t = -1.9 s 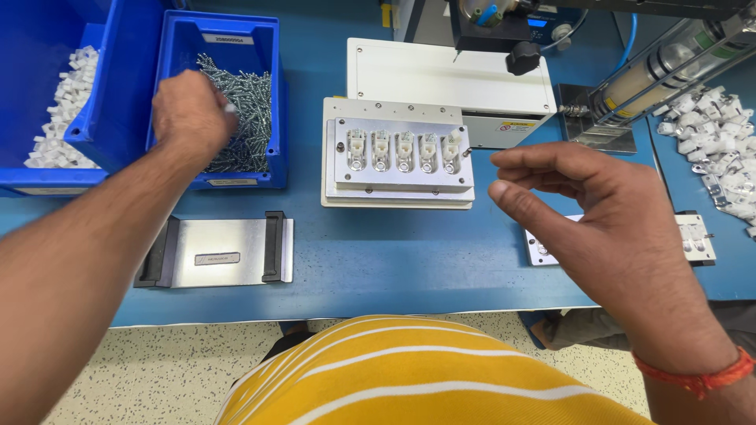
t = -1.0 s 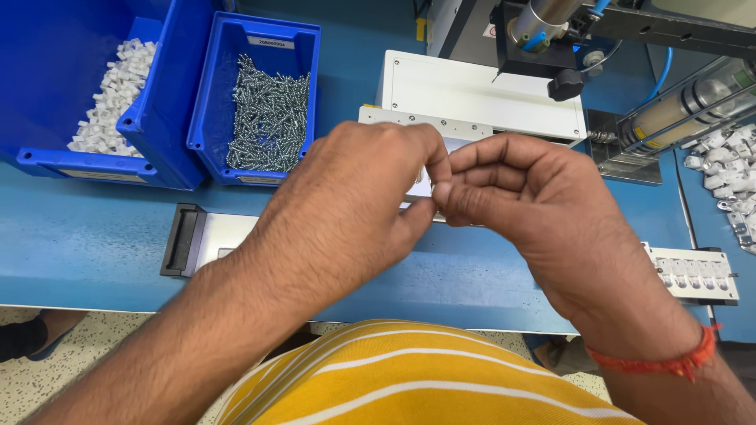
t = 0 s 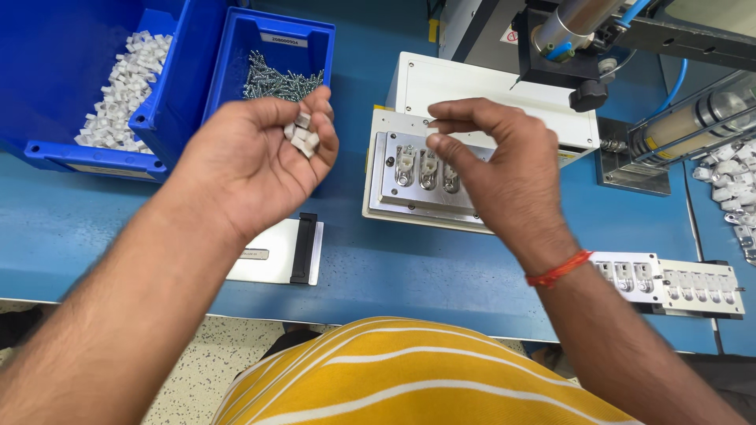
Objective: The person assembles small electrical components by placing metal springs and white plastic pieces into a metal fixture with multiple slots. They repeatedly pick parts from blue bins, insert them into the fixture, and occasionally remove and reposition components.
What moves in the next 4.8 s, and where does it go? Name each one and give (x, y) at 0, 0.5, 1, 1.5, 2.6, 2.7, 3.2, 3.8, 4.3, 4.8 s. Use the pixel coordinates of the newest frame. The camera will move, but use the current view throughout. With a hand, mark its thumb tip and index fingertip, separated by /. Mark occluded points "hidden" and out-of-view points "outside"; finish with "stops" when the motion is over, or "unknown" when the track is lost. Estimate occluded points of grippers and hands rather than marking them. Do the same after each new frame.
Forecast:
handful of small white plastic pieces: (302, 135) (306, 196) (334, 206) (383, 216) (356, 226) (358, 223) (385, 221) (369, 231) (369, 230) (243, 159)
small white plastic cap: (432, 132) (407, 145) stops
small white plastic cap: hidden (320, 153) (366, 144) (429, 147) (434, 151) stops
small white plastic cap: hidden hidden hidden hidden (378, 199) (381, 195) (425, 176) (457, 153) stops
small white plastic cap: hidden hidden hidden hidden hidden hidden hidden hidden (369, 191) (393, 181)
left hand: (294, 103)/(319, 96) (315, 144)/(332, 147) (348, 123)/(380, 154) (412, 134)/(420, 167) (376, 195)/(396, 172) (377, 189)/(400, 170) (413, 169)/(431, 167) (373, 188)/(401, 194) (353, 148)/(421, 181) (373, 135)/(436, 187)
right hand: (432, 143)/(433, 120) (406, 160)/(410, 142) (423, 151)/(429, 123) (433, 157)/(445, 137) (439, 158)/(441, 124) (436, 171)/(437, 136) (436, 191)/(441, 166) (461, 166)/(464, 154) (466, 160)/(468, 136) (402, 206)/(406, 160)

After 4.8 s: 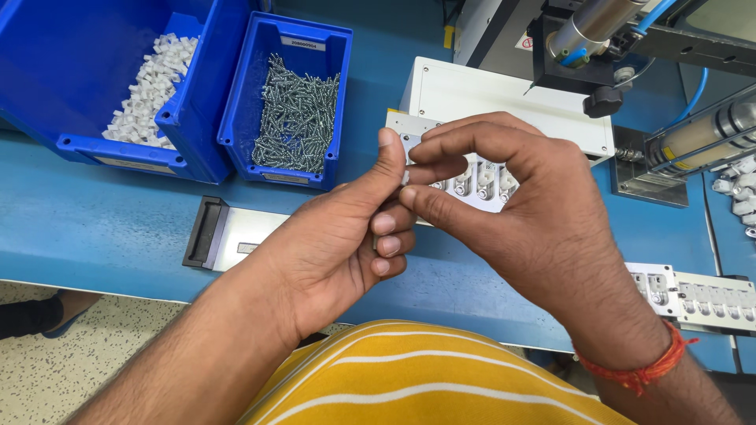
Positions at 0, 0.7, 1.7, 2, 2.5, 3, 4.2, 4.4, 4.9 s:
handful of small white plastic pieces: (262, 154) (116, 67) hidden hidden hidden hidden hidden hidden hidden
small white plastic cap: (405, 177) (513, 146) (494, 163) stops
left hand: (387, 132)/(447, 185) outside/(127, 12) (411, 143)/(415, 133) (428, 141)/(435, 147) (431, 144)/(426, 153) (430, 143)/(433, 155) (425, 144)/(429, 147) (425, 145)/(427, 147) (422, 145)/(403, 164)
right hand: (413, 201)/(419, 157) (517, 165)/(524, 151) (521, 167)/(524, 153) (564, 167)/(564, 153) (558, 169)/(551, 161) (526, 175)/(519, 170) (520, 169)/(521, 163) (518, 168)/(517, 162) (516, 169)/(506, 166)

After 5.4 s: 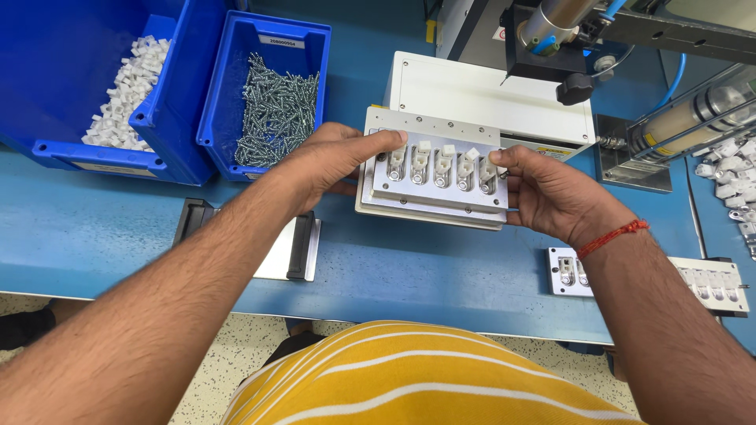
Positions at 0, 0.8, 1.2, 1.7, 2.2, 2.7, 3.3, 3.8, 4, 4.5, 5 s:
left hand: (398, 141)/(385, 162) (398, 140)/(372, 153) (397, 142)/(374, 152) (404, 130)/(388, 109) (431, 149)/(427, 145) (425, 141)/(427, 143) (424, 145)/(430, 143) (426, 147)/(428, 144) (422, 150)/(373, 105) (419, 153)/(409, 161) (430, 131)/(391, 99)
right hand: (495, 157)/(484, 159) (496, 158)/(486, 161) (495, 160)/(490, 166) (545, 146)/(534, 143) (484, 153)/(480, 145) (479, 155)/(476, 158) (479, 152)/(475, 159) (477, 153)/(475, 157) (478, 156)/(503, 153) (476, 158)/(482, 181) (478, 157)/(478, 179)

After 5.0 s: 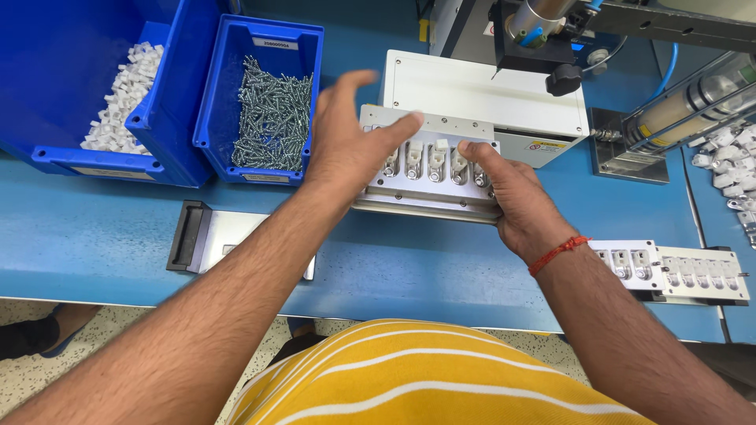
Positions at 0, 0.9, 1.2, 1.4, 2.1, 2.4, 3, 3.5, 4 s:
white plastic and metal component: (390, 164) (390, 164) (390, 164) (390, 164) (393, 150) (396, 88) (417, 138) (391, 129) (382, 140)
white plastic and metal component: (458, 166) (458, 166) (458, 166) (458, 166) (462, 159) (523, 113) (571, 143) (565, 162) (498, 143)
left hand: (421, 124)/(382, 94) (451, 147)/(440, 136) (449, 150)/(409, 107) (451, 149)/(409, 108) (401, 169)/(395, 134) (408, 111)/(402, 90) (410, 104)/(435, 119) (389, 93)/(411, 112) (403, 98)/(411, 110)
right hand: (470, 150)/(472, 172) (472, 148)/(468, 165) (471, 149)/(475, 168) (471, 150)/(471, 166) (459, 180)/(471, 154) (517, 132)/(518, 114) (621, 110)/(567, 120) (583, 129)/(566, 140) (493, 154)/(502, 138)

